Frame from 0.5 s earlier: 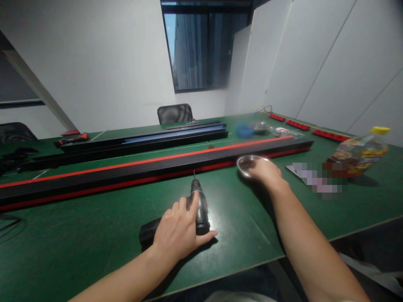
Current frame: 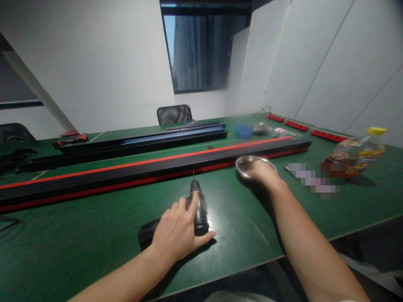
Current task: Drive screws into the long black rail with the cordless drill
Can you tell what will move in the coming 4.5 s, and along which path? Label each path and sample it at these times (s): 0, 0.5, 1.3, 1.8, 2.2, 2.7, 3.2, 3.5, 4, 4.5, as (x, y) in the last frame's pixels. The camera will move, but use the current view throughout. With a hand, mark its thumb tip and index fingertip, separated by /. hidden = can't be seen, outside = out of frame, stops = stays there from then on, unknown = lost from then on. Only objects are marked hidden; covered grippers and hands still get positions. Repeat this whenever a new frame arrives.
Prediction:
black cordless drill: (184, 221) (184, 220) (195, 226) stops
left hand: (211, 231)/(198, 193) (210, 231)/(197, 194) (217, 259)/(210, 204) (218, 260)/(212, 205) (218, 262)/(212, 205) (218, 260)/(212, 205) stops

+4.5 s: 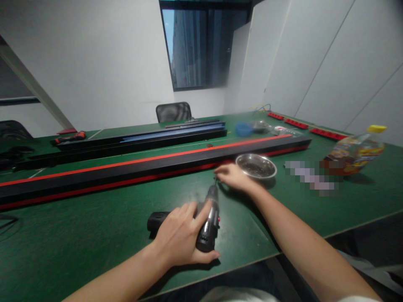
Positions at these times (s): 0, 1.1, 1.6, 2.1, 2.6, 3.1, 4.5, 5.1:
black cordless drill: (196, 225) (184, 219) (183, 219) (184, 219) (187, 224) (196, 225) stops
left hand: (216, 255)/(211, 202) (210, 229)/(196, 192) (209, 229)/(196, 192) (209, 230)/(195, 193) (212, 240)/(200, 197) (218, 260)/(210, 204) stops

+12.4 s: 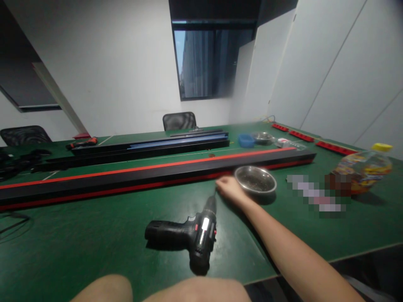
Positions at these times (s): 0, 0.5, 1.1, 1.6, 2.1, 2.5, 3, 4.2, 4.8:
black cordless drill: (192, 236) (192, 236) (192, 236) (193, 234) (192, 235) (188, 234) (185, 230) (185, 229) (195, 239)
right hand: (217, 183)/(216, 187) (218, 183)/(216, 187) (218, 184)/(216, 188) (216, 182)/(215, 188) (216, 182)/(215, 187) (214, 183)/(214, 186) (237, 170)/(238, 172) unknown

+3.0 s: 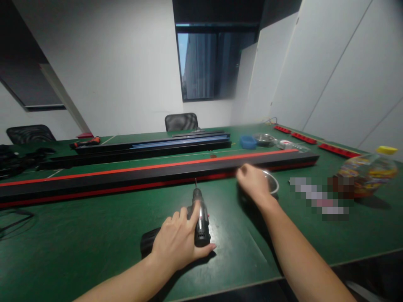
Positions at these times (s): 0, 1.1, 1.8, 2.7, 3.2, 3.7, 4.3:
black cordless drill: (186, 231) (186, 229) (196, 239) stops
left hand: (211, 245)/(200, 201) (210, 244)/(199, 201) (215, 286)/(211, 216) stops

